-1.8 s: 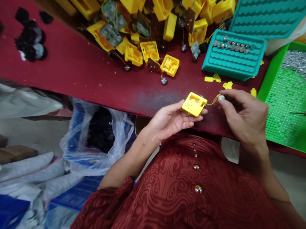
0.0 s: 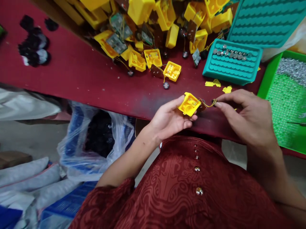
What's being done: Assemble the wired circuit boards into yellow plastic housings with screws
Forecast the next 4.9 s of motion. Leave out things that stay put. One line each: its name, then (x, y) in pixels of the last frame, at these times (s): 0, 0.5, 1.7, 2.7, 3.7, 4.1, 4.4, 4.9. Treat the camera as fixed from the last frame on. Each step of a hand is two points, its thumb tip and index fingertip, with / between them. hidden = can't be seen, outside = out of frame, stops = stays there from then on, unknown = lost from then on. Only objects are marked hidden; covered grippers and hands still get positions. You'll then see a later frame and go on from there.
yellow plastic housing: (189, 105) (202, 114) (201, 105) (208, 109) (211, 108) (207, 117) (196, 112) (179, 112)
small wired circuit board: (201, 106) (217, 110) (207, 93) (217, 92) (227, 93) (226, 103) (217, 95) (179, 124)
small round wired buzzer: (215, 102) (226, 96) (206, 108) (212, 113) (216, 114) (211, 122) (200, 119) (183, 116)
left hand: (187, 94)/(196, 102) (208, 110)/(207, 109) (205, 102)/(206, 98) (215, 109)/(213, 98) (236, 114)/(218, 98) (229, 125)/(214, 108) (218, 114)/(207, 102) (174, 111)/(188, 102)
right hand: (216, 101)/(213, 101) (229, 97)/(223, 98) (208, 108)/(204, 108) (214, 112)/(213, 114) (239, 109)/(237, 105) (240, 101)/(222, 106) (219, 95)/(222, 96) (189, 124)/(175, 128)

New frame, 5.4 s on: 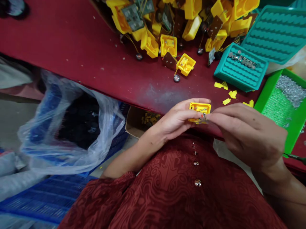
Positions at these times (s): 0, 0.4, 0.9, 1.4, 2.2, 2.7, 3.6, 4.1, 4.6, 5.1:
yellow plastic housing: (200, 111) (201, 114) (208, 114) (212, 117) (210, 115) (210, 116) (209, 116) (221, 110) (240, 115) (244, 120)
small wired circuit board: (203, 118) (204, 118) (207, 119) (212, 121) (212, 118) (212, 119) (210, 117) (221, 110) (240, 115) (244, 120)
gray electric screwdriver: (296, 158) (296, 158) (296, 158) (296, 158) (296, 158) (296, 158) (296, 158) (296, 158) outside outside
left hand: (208, 115)/(208, 101) (205, 117)/(210, 107) (212, 124)/(215, 107) (215, 129)/(219, 111) (214, 130)/(218, 110) (216, 128)/(218, 110) (214, 116)/(212, 104) (228, 108)/(223, 98) (251, 116)/(241, 105) (258, 124)/(243, 113)
right hand: (213, 121)/(202, 121) (212, 116)/(204, 117) (219, 117)/(209, 117) (223, 117)/(212, 121) (223, 115)/(212, 119) (218, 115)/(216, 120) (219, 113)/(215, 119) unknown

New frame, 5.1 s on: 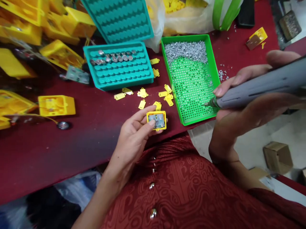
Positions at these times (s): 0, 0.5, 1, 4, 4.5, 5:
yellow plastic housing: (156, 120) (157, 120) (155, 121) (176, 121) (125, 122) (92, 122)
small wired circuit board: (156, 120) (157, 120) (155, 121) (177, 123) (121, 120) hidden
gray electric screwdriver: (265, 87) (251, 88) (246, 89) hidden hidden (222, 130)
left hand: (164, 119)/(158, 108) (162, 118)/(157, 108) (164, 121)/(157, 109) (170, 126)/(179, 114) (133, 127)/(137, 104) (75, 121)/(101, 107)
right hand: (297, 92)/(264, 53) (280, 93)/(246, 71) (261, 90)/(242, 71) unknown

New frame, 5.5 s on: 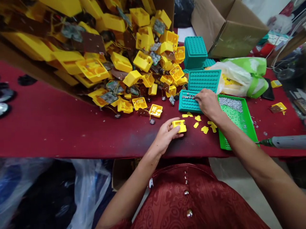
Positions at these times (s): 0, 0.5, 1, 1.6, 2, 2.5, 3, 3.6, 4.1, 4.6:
yellow plastic housing: (179, 126) (179, 127) (176, 122) (180, 121) (178, 122) (181, 123) (173, 120) (176, 121) (182, 121) (187, 126)
silver button battery: hidden hidden hidden (186, 111) (180, 117) hidden hidden hidden hidden hidden
silver button battery: hidden hidden hidden hidden hidden hidden hidden (195, 107) (182, 120) hidden
left hand: (183, 126)/(180, 119) (183, 126)/(181, 120) (181, 126)/(176, 116) (183, 124)/(180, 115) (182, 125)/(179, 116) (184, 128)/(180, 117) (177, 118)/(172, 114) (175, 121)/(175, 114) (185, 124)/(181, 114) (189, 131)/(187, 119)
right hand: (196, 97)/(193, 99) (202, 101)/(197, 103) (197, 107)/(194, 108) (188, 112)/(184, 111) (181, 117)/(177, 117) (182, 123)/(185, 122) (209, 98)/(207, 99) (195, 107)/(192, 108) (184, 120)/(182, 122) (185, 126)/(189, 119)

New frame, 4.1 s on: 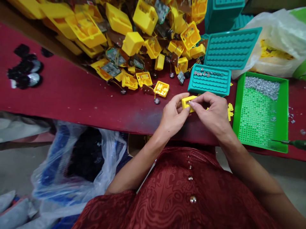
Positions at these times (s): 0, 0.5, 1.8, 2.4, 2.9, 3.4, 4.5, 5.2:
yellow plastic housing: (189, 104) (194, 109) (188, 114) (187, 112) (192, 113) (191, 120) (214, 121) (215, 122)
gray electric screwdriver: (298, 144) (298, 144) (298, 144) (298, 144) (298, 144) (298, 144) outside outside
silver button battery: (189, 102) hidden (187, 111) hidden hidden hidden hidden hidden
small yellow battery cover: hidden hidden (205, 110) (192, 111) (193, 112) (189, 116) (212, 118) (213, 120)
left hand: (193, 107)/(190, 96) (195, 115)/(196, 101) (193, 115)/(187, 106) (191, 114)/(187, 102) (192, 117)/(196, 106) (193, 116)/(193, 111) (223, 127)/(215, 111) (223, 127)/(215, 115)
right hand: (192, 102)/(190, 104) (193, 110)/(199, 102) (209, 108)/(204, 111) (195, 111)/(193, 111) (196, 111)/(194, 112) (195, 111)/(195, 111) outside outside

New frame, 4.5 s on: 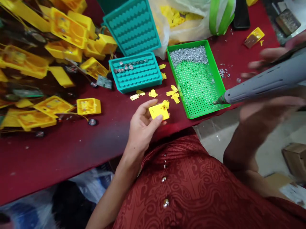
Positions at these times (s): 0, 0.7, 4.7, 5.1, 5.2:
yellow plastic housing: (159, 113) (161, 113) (161, 116) (154, 122) (149, 125)
gray electric screwdriver: (270, 80) (231, 62) hidden (197, 82) (197, 82)
small yellow battery cover: (157, 110) (159, 111) (158, 112) (151, 118) (146, 121)
left hand: (166, 115)/(157, 102) (168, 114)/(160, 105) (160, 110)/(164, 106) (153, 116)/(156, 110) (149, 119)/(152, 113)
right hand: (243, 69)/(234, 48) (241, 55)/(223, 50) unknown

